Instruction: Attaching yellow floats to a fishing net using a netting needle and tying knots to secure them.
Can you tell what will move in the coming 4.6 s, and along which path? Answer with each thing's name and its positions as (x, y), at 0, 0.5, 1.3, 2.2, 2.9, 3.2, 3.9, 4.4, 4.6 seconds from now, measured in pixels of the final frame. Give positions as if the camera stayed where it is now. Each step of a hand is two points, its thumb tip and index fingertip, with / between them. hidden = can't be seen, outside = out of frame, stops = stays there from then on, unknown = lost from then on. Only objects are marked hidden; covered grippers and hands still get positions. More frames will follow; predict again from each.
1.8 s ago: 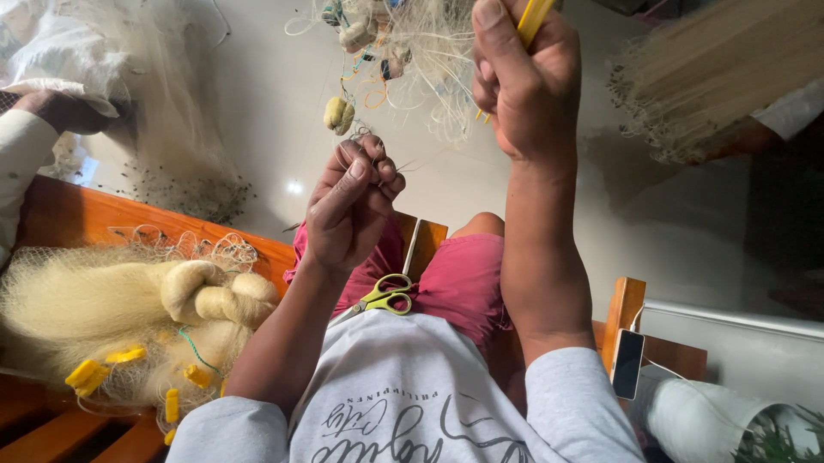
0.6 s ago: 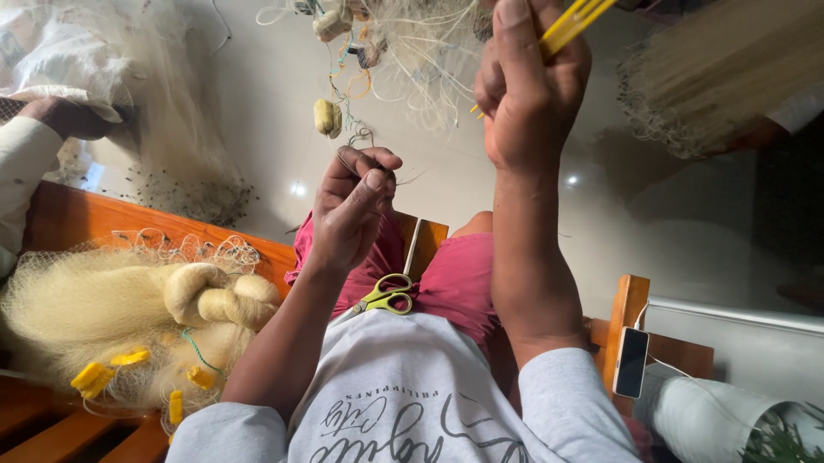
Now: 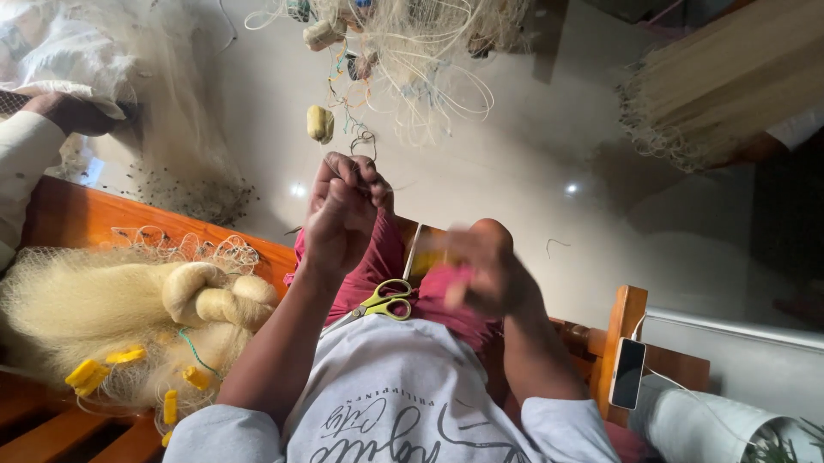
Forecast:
yellow netting needle: (433, 260) (442, 188) (517, 251) (568, 264) (440, 162) (462, 164) (463, 152) (551, 193) (438, 264)
pale yellow oval float: (319, 123) (348, 137) (370, 130) (322, 118) (329, 129) (337, 136) (342, 137) (297, 116) (287, 118)
fishing net with white cord: (406, 49) (421, 55) (440, 54) (416, 58) (412, 49) (420, 47) (437, 52) (414, 47) (400, 44)
left hand: (342, 182)/(349, 181) (348, 177)/(374, 194) (402, 195)/(405, 192) (380, 172)/(348, 178) (363, 181)/(351, 191) (404, 187)/(377, 197) (407, 196)/(382, 204) (339, 173)/(324, 180) (346, 177)/(316, 182)
right hand: (456, 321)/(413, 244) (443, 187)/(449, 179) (501, 274)/(481, 250) (526, 247)/(516, 239) (453, 159)/(442, 156) (447, 173)/(501, 130) (440, 165)/(470, 145) (539, 222)/(522, 209) (413, 273)/(414, 271)

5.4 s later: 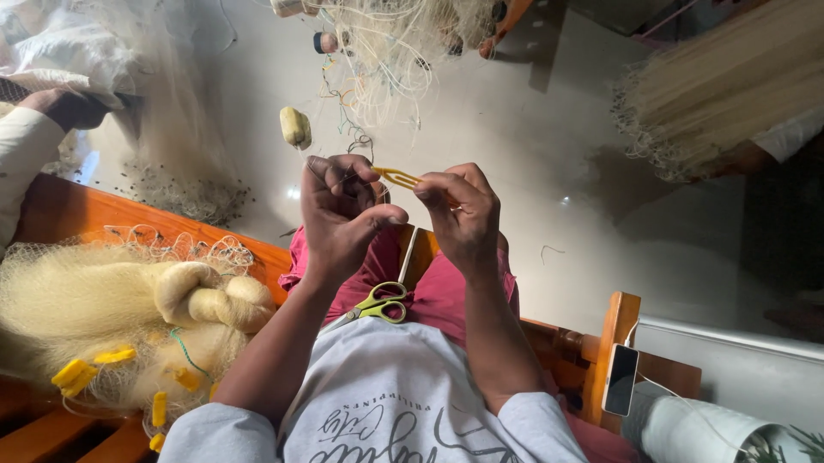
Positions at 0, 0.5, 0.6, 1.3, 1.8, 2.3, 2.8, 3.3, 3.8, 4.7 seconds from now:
yellow netting needle: (412, 183) (426, 189) (426, 196) (432, 272) (393, 298) (391, 310) (416, 320) (461, 318) (464, 154) (663, 217)
pale yellow oval float: (295, 126) (342, 129) (340, 129) (315, 124) (313, 135) (307, 143) (306, 146) (317, 142) (333, 122) (328, 126)
fishing net with white cord: (389, 41) (409, 44) (412, 46) (427, 54) (407, 54) (396, 53) (406, 54) (425, 46) (435, 35) (417, 36)
left hand: (405, 208)/(341, 188) (376, 168)/(385, 183) (384, 173)/(381, 188) (362, 180)/(346, 192) (362, 192)/(346, 201) (375, 203)/(342, 208) (383, 202)/(343, 211) (395, 180)/(360, 205) (395, 159)/(368, 186) (425, 179)/(380, 181)
right hand: (419, 187)/(415, 186) (411, 192)/(429, 143) (414, 186)/(419, 168) (413, 264)/(403, 248) (382, 284)/(368, 272) (374, 296)/(361, 289) (384, 302)/(372, 304) (500, 359)/(424, 269) (473, 141)/(475, 131) (638, 244)/(619, 228)

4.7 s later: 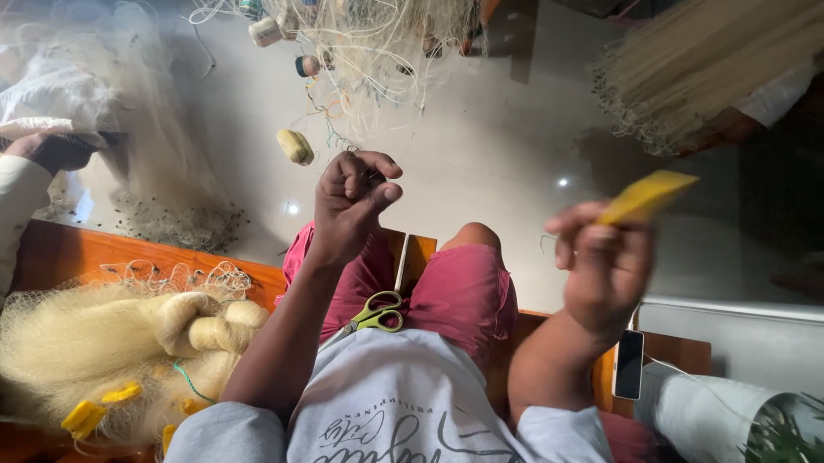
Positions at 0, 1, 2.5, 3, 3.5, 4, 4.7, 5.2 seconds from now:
yellow netting needle: (631, 203) (431, 360) (461, 237) (446, 266) (424, 185) (405, 181) (579, 266) (682, 292)
pale yellow oval float: (295, 147) (294, 176) (294, 127) (290, 145) (275, 159) (288, 134) (315, 132) (300, 144)
fishing net with white cord: (371, 49) (386, 60) (369, 50) (368, 67) (366, 67) (373, 52) (380, 46) (375, 65)
left hand: (397, 188)/(353, 195) (401, 218)/(353, 228) (366, 152)/(339, 182) (338, 191)/(313, 195) (353, 222)/(319, 221) (366, 209)/(332, 199) (366, 192)/(348, 183) (354, 211)/(334, 197)
right hand: (608, 233)/(590, 218) (430, 330)/(408, 296) (451, 254)/(456, 241) (426, 265)/(413, 258) (439, 194)/(433, 164) (411, 171)/(417, 169) (585, 288)/(557, 261) (747, 325)/(782, 281)

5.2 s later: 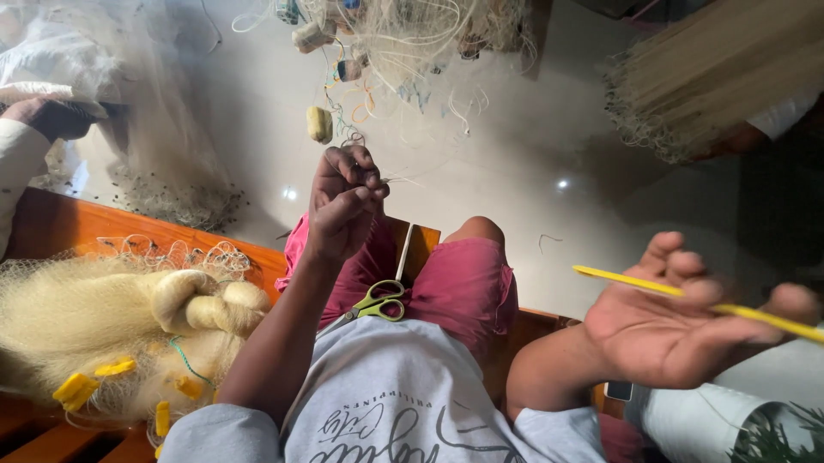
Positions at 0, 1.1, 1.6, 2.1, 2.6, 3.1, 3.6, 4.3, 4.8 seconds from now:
yellow netting needle: (695, 297) (436, 127) (492, 144) (447, 201) (490, 85) (485, 61) (471, 43) (538, 244) (417, 255)
pale yellow oval float: (319, 123) (324, 115) (333, 111) (319, 120) (322, 131) (325, 127) (340, 117) (312, 111) (328, 133)
fishing net with white cord: (402, 46) (396, 39) (405, 44) (409, 57) (399, 60) (396, 57) (393, 53) (422, 55) (422, 56)
left hand: (369, 196)/(349, 181) (362, 146)/(346, 160) (378, 163)/(353, 164) (366, 170)/(344, 170) (374, 192)/(348, 189) (383, 187)/(356, 187) (396, 177)/(383, 152) (342, 165)/(346, 161) (361, 192)/(342, 185)
right hand: (761, 334)/(798, 291) (437, 130)/(433, 119) (476, 157)/(463, 133) (435, 216)/(442, 226) (447, 84)/(424, 76) (451, 38)/(426, 36) (435, 16)/(453, 45) (492, 241)/(477, 227) (430, 271)/(407, 262)

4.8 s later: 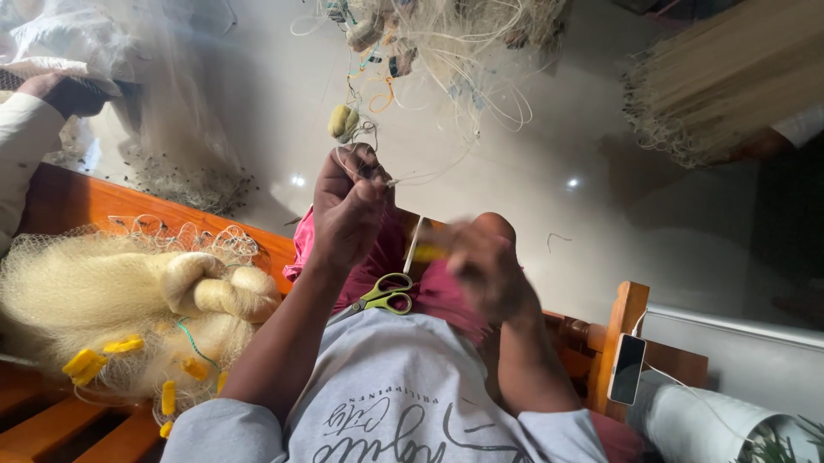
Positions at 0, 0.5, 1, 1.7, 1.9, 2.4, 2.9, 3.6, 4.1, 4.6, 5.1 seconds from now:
yellow netting needle: (430, 252) (439, 177) (411, 201) (449, 245) (431, 251) (422, 308) (517, 349) (445, 136) (442, 135) (449, 139) (665, 234)
pale yellow oval float: (342, 122) (339, 129) (360, 134) (351, 121) (351, 127) (348, 133) (339, 129) (282, 101) (308, 103) (320, 107) (313, 118)
fishing net with white cord: (444, 45) (425, 37) (414, 21) (427, 33) (429, 35) (431, 45) (425, 49) (401, 34) (426, 37) (431, 40) (419, 43)
left hand: (374, 184)/(355, 176) (363, 190)/(366, 185) (355, 182)/(398, 196) (401, 190)/(385, 179) (400, 196)/(386, 184) (389, 200)/(377, 190) (392, 196)/(367, 189) (336, 166)/(320, 160) (356, 168)/(338, 167) (363, 173)/(346, 171) (381, 180)/(354, 174)
right hand: (443, 270)/(419, 259) (434, 177)/(443, 165) (402, 229)/(399, 211) (427, 255)/(419, 245) (410, 259)/(404, 250) (416, 314)/(401, 295) (478, 343)/(464, 324) (467, 141)/(457, 114) (450, 126)/(447, 124) (453, 133)/(478, 132) (683, 259)/(645, 213)

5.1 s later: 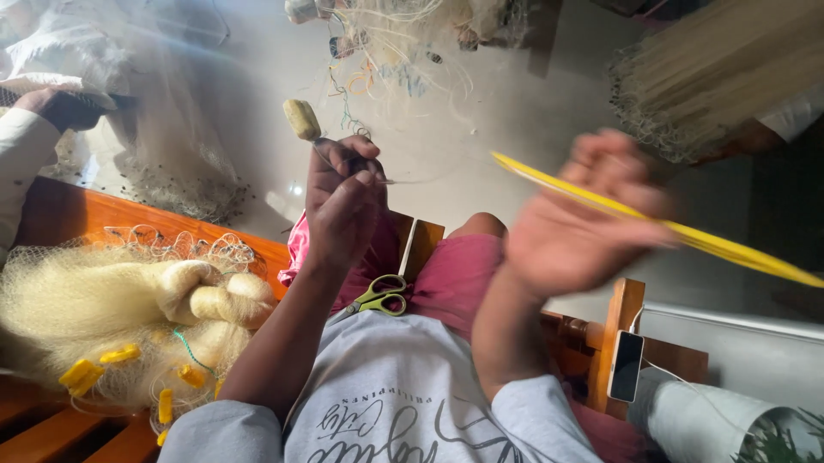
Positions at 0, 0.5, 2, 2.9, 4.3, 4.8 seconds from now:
yellow netting needle: (644, 219) (634, 255) (478, 214) (418, 304) (490, 132) (478, 140)
pale yellow oval float: (301, 120) (285, 124) (335, 111) (325, 137) (331, 102) (373, 121)
fishing net with white cord: (402, 44) (383, 41) (395, 24) (391, 45) (415, 28) (431, 21)
left hand: (370, 178)/(343, 173) (354, 184)/(326, 180) (399, 155)/(375, 170) (374, 187)/(356, 199) (397, 139)/(365, 155) (457, 147)/(416, 166)
right hand: (662, 243)/(623, 198) (677, 273)/(675, 248) (446, 199)/(435, 156) (393, 283)/(382, 272) (479, 132)/(476, 116) (446, 143)/(481, 114)

